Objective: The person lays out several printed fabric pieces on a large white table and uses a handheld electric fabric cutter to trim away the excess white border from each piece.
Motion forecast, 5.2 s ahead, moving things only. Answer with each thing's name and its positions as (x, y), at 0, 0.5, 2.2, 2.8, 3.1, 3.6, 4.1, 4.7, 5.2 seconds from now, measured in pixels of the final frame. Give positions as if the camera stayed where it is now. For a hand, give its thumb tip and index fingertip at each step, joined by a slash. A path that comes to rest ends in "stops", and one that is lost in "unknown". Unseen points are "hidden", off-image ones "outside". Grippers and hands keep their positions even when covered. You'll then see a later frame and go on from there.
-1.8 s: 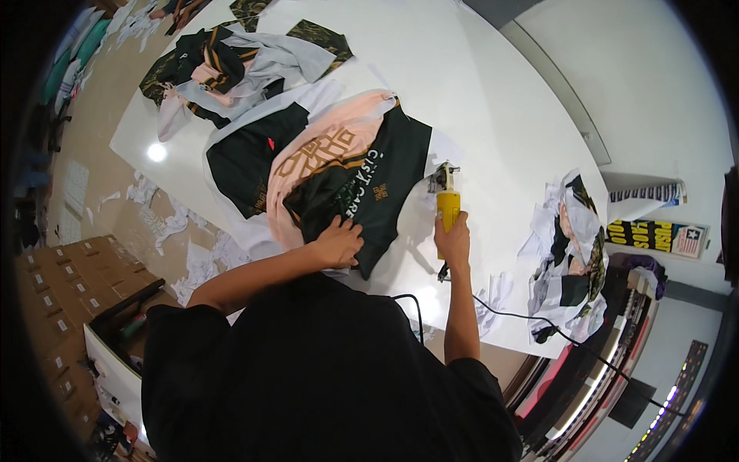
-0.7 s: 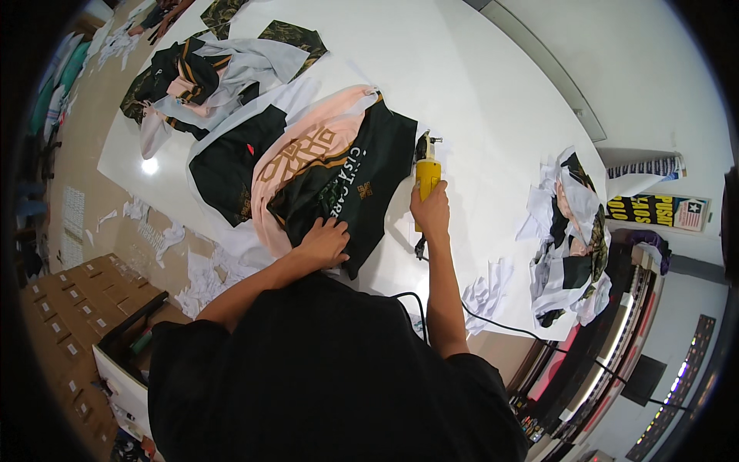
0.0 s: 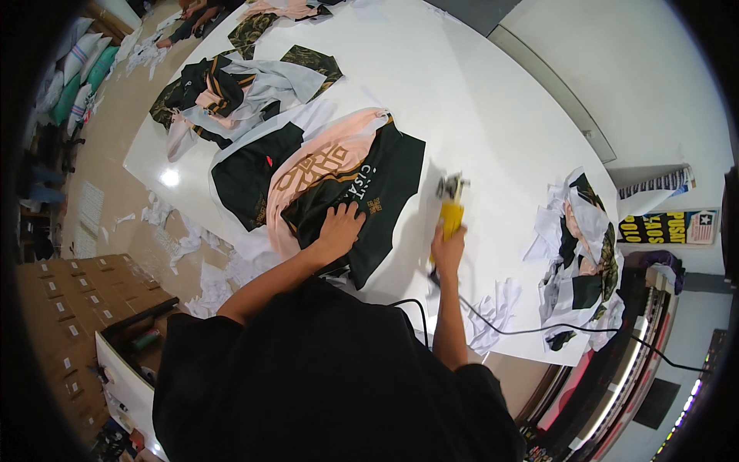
yellow electric fabric cutter: (451, 214) (458, 347) (467, 334) (465, 307) (459, 312) (466, 330) stops
green and pink printed jersey panel: (344, 188) (346, 229) (220, 113) stops
dark green sleeve piece with flag patch: (249, 171) (249, 171) (431, 158) (429, 222) (412, 214) (403, 219) (344, 131) (444, 249) (421, 176)
left hand: (354, 236)/(360, 219) (375, 196)/(376, 184) (452, 129)/(440, 101) (393, 212)/(385, 184) (364, 164)/(349, 140) (405, 226)/(383, 198) (377, 141)/(344, 120) (405, 266)/(440, 235) (419, 182)/(403, 141)
right hand: (440, 225)/(455, 226) (450, 351)/(459, 355) (457, 340)/(467, 339) (457, 317)/(469, 315) (452, 320)/(464, 318) (456, 338)/(468, 337) (451, 339)/(464, 336) (457, 340)/(467, 339) (452, 338)/(462, 336)

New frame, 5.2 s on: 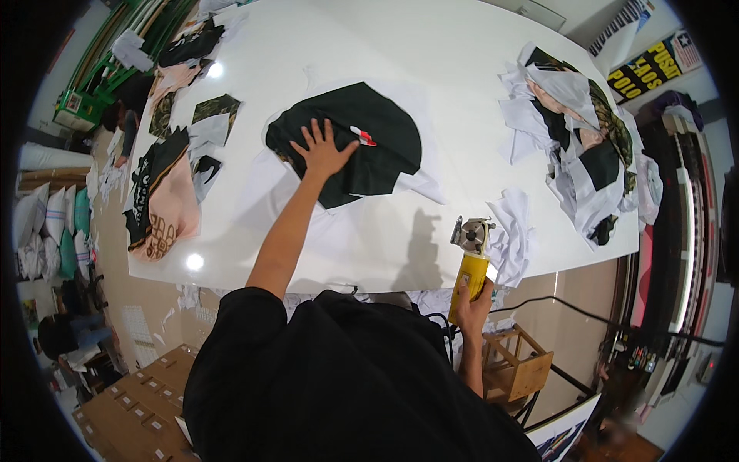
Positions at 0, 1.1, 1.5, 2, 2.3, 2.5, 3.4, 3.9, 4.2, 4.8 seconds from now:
yellow electric fabric cutter: (472, 269) (440, 276) (394, 295) (395, 281) (398, 271) (403, 261) (435, 209) (442, 182) (440, 166) (429, 137)
dark green sleeve piece with flag patch: (344, 141) (341, 172) (342, 172) hidden hidden hidden (339, 173) stops
left hand: (358, 146)/(324, 120) (342, 230)/(340, 172) (343, 235)/(346, 180) unknown
right hand: (463, 283)/(477, 276) (428, 291)/(448, 291) (380, 307)/(399, 311) (380, 293)/(397, 299) (382, 283)/(400, 288) (387, 272)/(404, 279) (423, 223)/(442, 225) (436, 201)/(453, 196) (437, 185)/(455, 178) (433, 156)/(446, 144)

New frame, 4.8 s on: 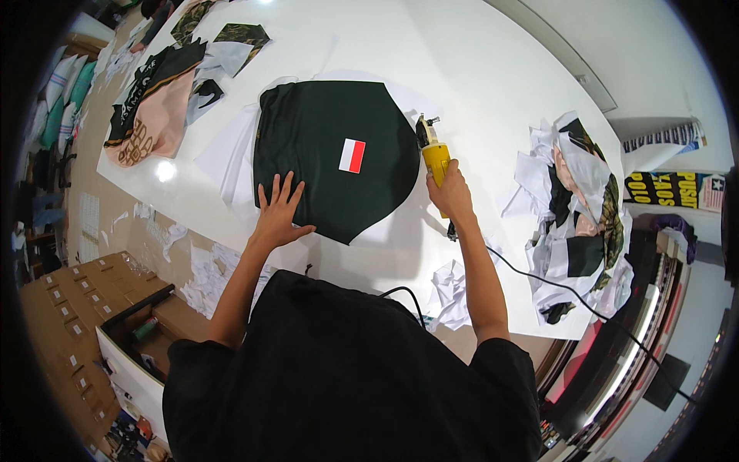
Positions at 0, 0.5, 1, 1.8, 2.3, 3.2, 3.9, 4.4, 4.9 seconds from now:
yellow electric fabric cutter: (435, 156) (428, 131) (416, 113) (457, 148) (520, 256) (457, 220) (411, 244) (409, 224) (410, 197)
dark green sleeve piece with flag patch: (331, 156) (332, 155) (334, 145) (336, 132) (407, 190) (350, 101) (331, 128) stops
right hand: (430, 176)/(448, 170) (429, 150)/(444, 139) (418, 132)/(433, 121) (446, 151)/(461, 156) (518, 255)/(519, 259) (451, 229)/(462, 228) (400, 259)/(421, 254) (400, 239)/(420, 237) (400, 211)/(419, 211)

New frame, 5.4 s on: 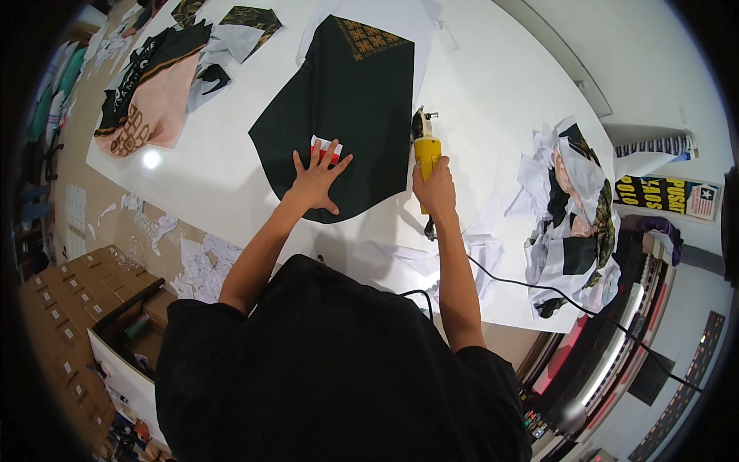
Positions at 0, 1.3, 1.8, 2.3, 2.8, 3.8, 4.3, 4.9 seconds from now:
yellow electric fabric cutter: (427, 152) (432, 49) (448, 62) (418, 177) (407, 158) (371, 114) (354, 96) (328, 66)
dark green sleeve piece with flag patch: (341, 118) (341, 116) (277, 154) (274, 162) (273, 164) stops
left hand: (331, 215)/(350, 156) (334, 221)/(351, 162) (298, 171)/(284, 153) (321, 185)/(289, 143) unknown
right hand: (418, 166)/(436, 165) (424, 59)/(445, 60) (441, 71)/(461, 74) (421, 195)/(435, 174) (409, 176)/(422, 158) (376, 132)/(389, 119) (359, 113)/(372, 100) (330, 83)/(347, 70)

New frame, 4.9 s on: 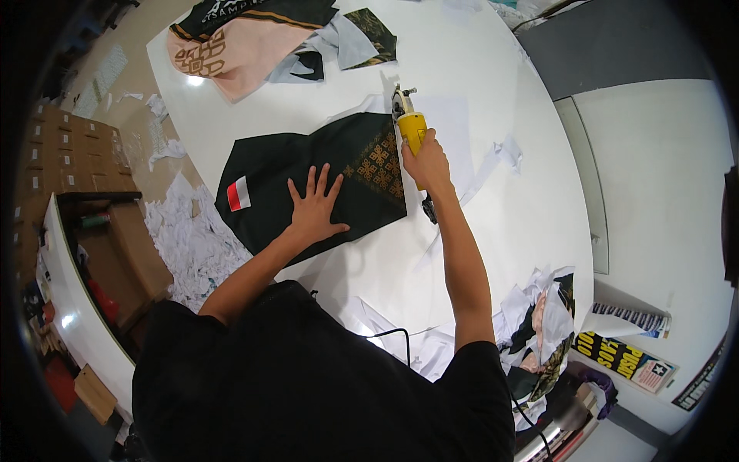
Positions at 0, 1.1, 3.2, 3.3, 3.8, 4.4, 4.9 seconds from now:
yellow electric fabric cutter: (412, 127) (480, 348) (388, 301) (390, 299) (411, 275) (435, 245) (436, 273)
dark green sleeve piece with flag patch: (309, 185) (461, 213) (380, 180) (381, 179) (384, 171) (363, 188) (347, 201)
left hand: (344, 231)/(339, 176) (457, 222)/(479, 195) (333, 261)/(365, 218) unknown
right hand: (405, 144)/(425, 140) (480, 347)/(479, 349) (372, 308)/(389, 315) (373, 307)/(391, 313) (395, 282)/(409, 290) (421, 251)/(435, 262) (425, 277)/(437, 290)

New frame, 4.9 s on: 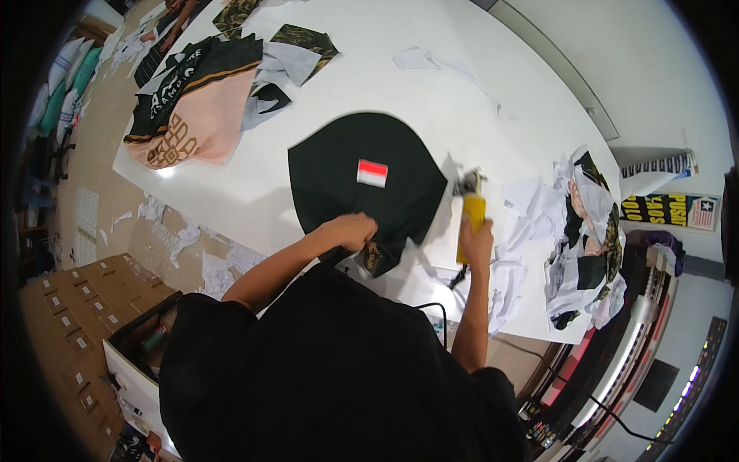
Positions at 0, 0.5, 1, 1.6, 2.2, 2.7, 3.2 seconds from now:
yellow electric fabric cutter: (472, 209) (477, 299) (479, 307) (501, 350) (514, 335) (509, 343) (519, 347)
dark green sleeve piece with flag patch: (367, 191) (241, 60) stops
crumpled white fabric scraps: (506, 289) (506, 289) (506, 289) (507, 294) (480, 295) (482, 294) (483, 317)
long white fabric strip: (439, 64) (439, 64) (439, 64) (439, 64) (447, 69) (472, 257) hidden
wide white fabric offcut: (529, 210) (529, 210) (529, 210) (522, 208) (430, 271) (432, 289) hidden
left hand: (359, 244)/(373, 225) (253, 73)/(239, 58) (415, 225)/(423, 201) (488, 251)/(496, 243) (435, 78)/(421, 52) (424, 282)/(450, 261) (444, 351)/(458, 346)
right hand: (466, 217)/(481, 223) (471, 302)/(474, 307) (477, 309)/(471, 315) (502, 350)/(497, 351) (511, 339)/(507, 339) (507, 347)/(504, 348) (515, 349)/(511, 350)

